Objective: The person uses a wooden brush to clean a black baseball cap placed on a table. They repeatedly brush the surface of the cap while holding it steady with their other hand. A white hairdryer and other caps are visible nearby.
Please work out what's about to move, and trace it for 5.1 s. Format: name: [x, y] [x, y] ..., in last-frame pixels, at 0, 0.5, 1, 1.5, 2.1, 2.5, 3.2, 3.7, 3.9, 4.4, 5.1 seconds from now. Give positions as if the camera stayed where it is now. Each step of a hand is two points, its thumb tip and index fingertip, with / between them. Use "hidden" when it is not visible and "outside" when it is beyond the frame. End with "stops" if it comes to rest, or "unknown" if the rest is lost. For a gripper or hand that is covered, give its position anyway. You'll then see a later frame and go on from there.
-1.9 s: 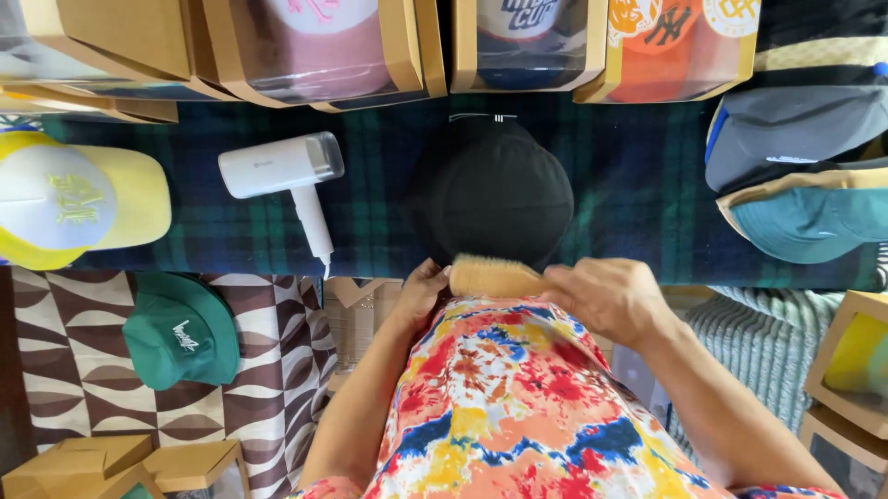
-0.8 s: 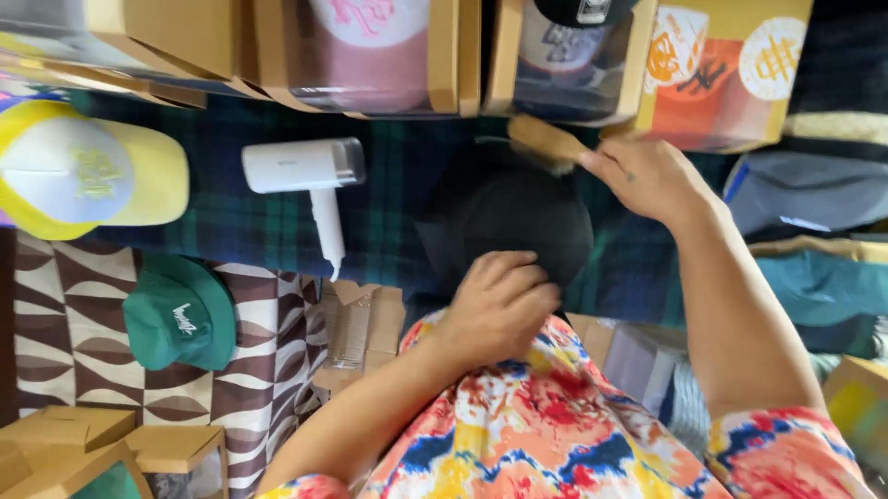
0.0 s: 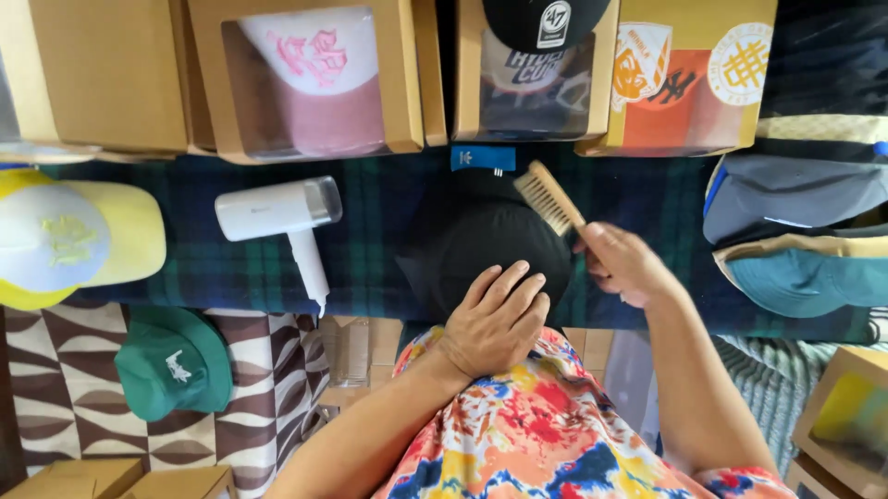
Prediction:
wooden brush: [558, 205] [581, 219] [561, 272] [623, 254] [550, 212] [482, 181] [451, 214] [399, 262] [421, 259] [396, 279] [360, 253]
left hand: [544, 317]/[549, 300] [543, 317]/[549, 295] [540, 313]/[548, 295] [563, 315]/[557, 292] [534, 227]/[539, 194] [465, 167]/[476, 164] [427, 244]/[429, 208] [386, 289]/[381, 260] [424, 290]/[406, 258] [399, 306]/[385, 279] [390, 267]/[390, 270]
right hand: [592, 226]/[578, 242] [597, 249]/[581, 270] [569, 298]/[549, 318] [608, 301]/[598, 297] [489, 292]/[491, 276] [493, 288]/[495, 278] [469, 298]/[474, 254] [471, 297]/[476, 255] [470, 297]/[477, 254] [467, 296]/[475, 252] [560, 271]/[565, 236]

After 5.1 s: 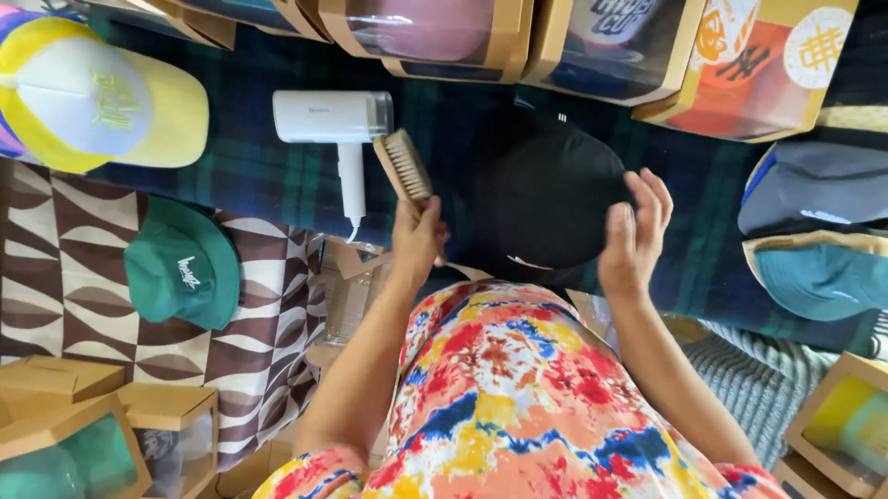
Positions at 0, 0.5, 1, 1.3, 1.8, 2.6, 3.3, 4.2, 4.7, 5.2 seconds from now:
wooden brush: [407, 180] [452, 173] [457, 182] [447, 224] [481, 182] [493, 162] [477, 205] [477, 156] [567, 122] [493, 149]
black cap with blue tag: [545, 194] [546, 197] [555, 197] [554, 199] [557, 189] [558, 182] [562, 187] [562, 181] [568, 192] [563, 182]
left hand: [434, 198]/[431, 204] [481, 187]/[472, 175] [484, 205]/[477, 198] [488, 265]/[469, 253] [474, 217]/[453, 177] [472, 193]/[478, 165] [470, 242]/[463, 211] [455, 184]/[461, 158] [528, 128]/[540, 113] [455, 173]/[471, 153]
right hand: [621, 209]/[630, 178] [626, 192]/[594, 181] [616, 229]/[616, 203] [582, 278]/[589, 259] [622, 262]/[628, 260] [529, 264]/[532, 261] stops

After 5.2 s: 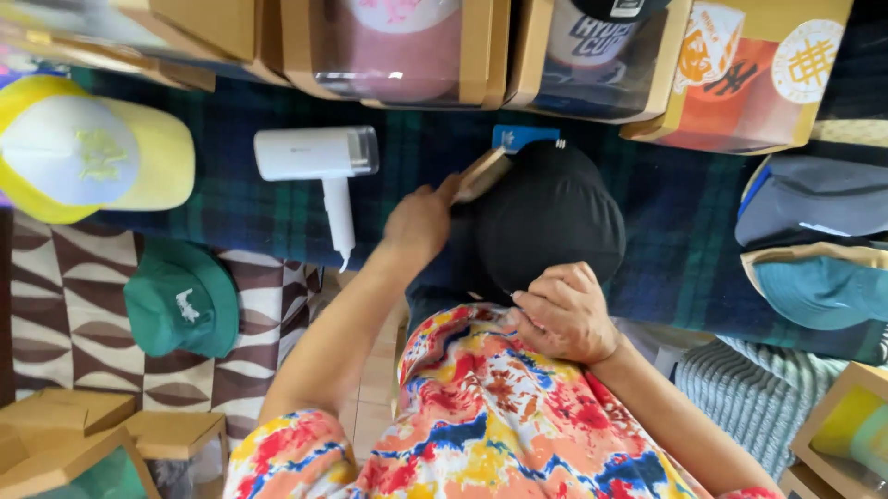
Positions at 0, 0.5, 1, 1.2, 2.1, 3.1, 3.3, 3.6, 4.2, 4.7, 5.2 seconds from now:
wooden brush: [476, 177] [443, 255] [466, 236] [432, 249] [487, 288] [529, 332] [540, 313] [571, 302] [570, 315] [689, 269] [574, 290]
black cap with blue tag: [541, 222] [535, 230] [533, 240] [538, 239] [538, 239] [552, 243] [552, 239] [549, 235] [560, 231] [558, 238] [553, 237]
left hand: [439, 203]/[454, 182] [439, 290]/[429, 260] [463, 272]/[449, 239] [439, 281]/[438, 276] [424, 241]/[455, 257] [468, 270]/[464, 277] [477, 281]/[473, 284] [473, 281]/[473, 281] [475, 278]/[475, 279] [485, 295]/[482, 294] [496, 303]/[503, 305]
right hand: [512, 311]/[514, 299] [531, 258]/[541, 223] [526, 261]/[538, 224] [501, 309]/[504, 301] [499, 317]/[515, 319] [549, 351]/[559, 343] [560, 329]/[577, 328] [588, 319]/[598, 319] [610, 329]/[616, 317] [691, 291]/[709, 325] [605, 323]/[615, 325]

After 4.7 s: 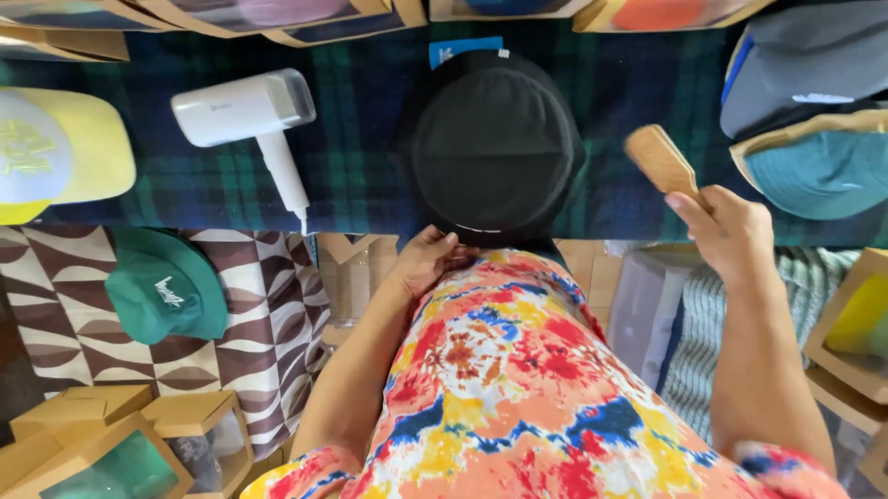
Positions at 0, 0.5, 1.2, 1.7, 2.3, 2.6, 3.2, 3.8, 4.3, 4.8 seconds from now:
wooden brush: [670, 171] [535, 211] [455, 214] [625, 143] [594, 176] [598, 190] [550, 240] [584, 203] [610, 142] [574, 143]
black cap with blue tag: [493, 148] [487, 145] [488, 143] [470, 132] [519, 113] [523, 133] [511, 151] [509, 139] [510, 120] [498, 140]
left hand: [456, 235]/[454, 235] [467, 242]/[476, 243] [472, 249]/[470, 227] [442, 206]/[422, 173] [524, 189]/[511, 177] [538, 131]/[534, 89] [537, 131]/[535, 86] [535, 163]/[546, 125] [510, 222]/[519, 193] [441, 230]/[415, 182]
right hand: [673, 196]/[698, 230] [570, 240]/[584, 243] [500, 221]/[523, 228] [633, 189]/[641, 207] [598, 208]/[572, 229] [596, 225]/[559, 241] [538, 260]/[499, 282] [579, 244]/[552, 245] [617, 185]/[601, 202] [590, 163]/[584, 191]

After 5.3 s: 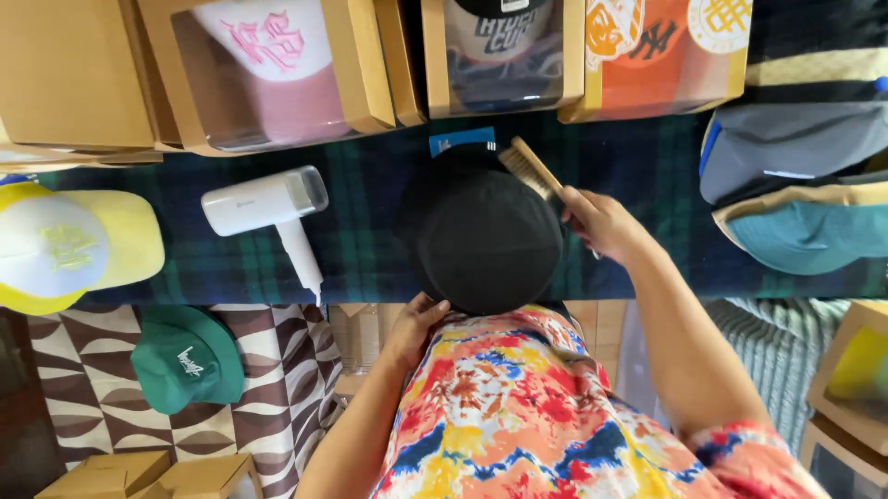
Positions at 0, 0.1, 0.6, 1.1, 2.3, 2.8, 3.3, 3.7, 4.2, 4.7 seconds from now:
wooden brush: [540, 175] [543, 165] [513, 157] [477, 160] [586, 250] [587, 261] [530, 265] [461, 171] [441, 165] [436, 165]
left hand: [451, 303]/[447, 292] [452, 304]/[451, 294] [458, 301]/[460, 296] [456, 301]/[459, 292] [453, 297]/[455, 293] [459, 300]/[462, 294] [530, 341]/[521, 284] [441, 224]/[423, 164] [416, 179]/[419, 175] [411, 177]/[408, 176]
right hand: [568, 192]/[563, 221] [571, 176]/[579, 201] [536, 157]/[547, 183] [503, 150]/[526, 176] [586, 285]/[560, 300] [591, 299]/[560, 305] [518, 299]/[532, 292] [473, 291]/[476, 256] [481, 276]/[480, 265] [481, 273]/[481, 264]

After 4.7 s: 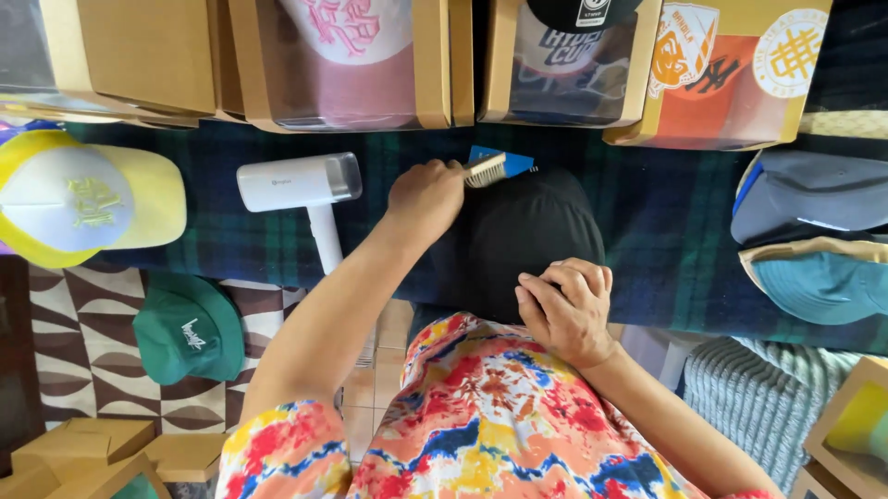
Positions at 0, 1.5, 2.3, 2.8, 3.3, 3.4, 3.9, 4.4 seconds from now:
wooden brush: [479, 172] [510, 208] [456, 192] [424, 250] [466, 231] [434, 236] [426, 213] [484, 236]
black cap with blue tag: [522, 245] [517, 241] [515, 249] [515, 254] [517, 257] [505, 255] [506, 254] [519, 254]
left hand: [452, 181]/[449, 178] [464, 221]/[485, 195] [437, 249]/[423, 205] [430, 299]/[405, 265] [452, 282]/[442, 247] [425, 271]/[417, 240] [416, 247]/[409, 217] [457, 290]/[457, 254]
right hand: [521, 287]/[521, 278] [503, 289]/[521, 245] [520, 260]/[534, 227] [515, 253]/[528, 216] [522, 252]/[534, 215] [521, 253]/[534, 215] [521, 253]/[535, 215] [546, 236]/[548, 221]

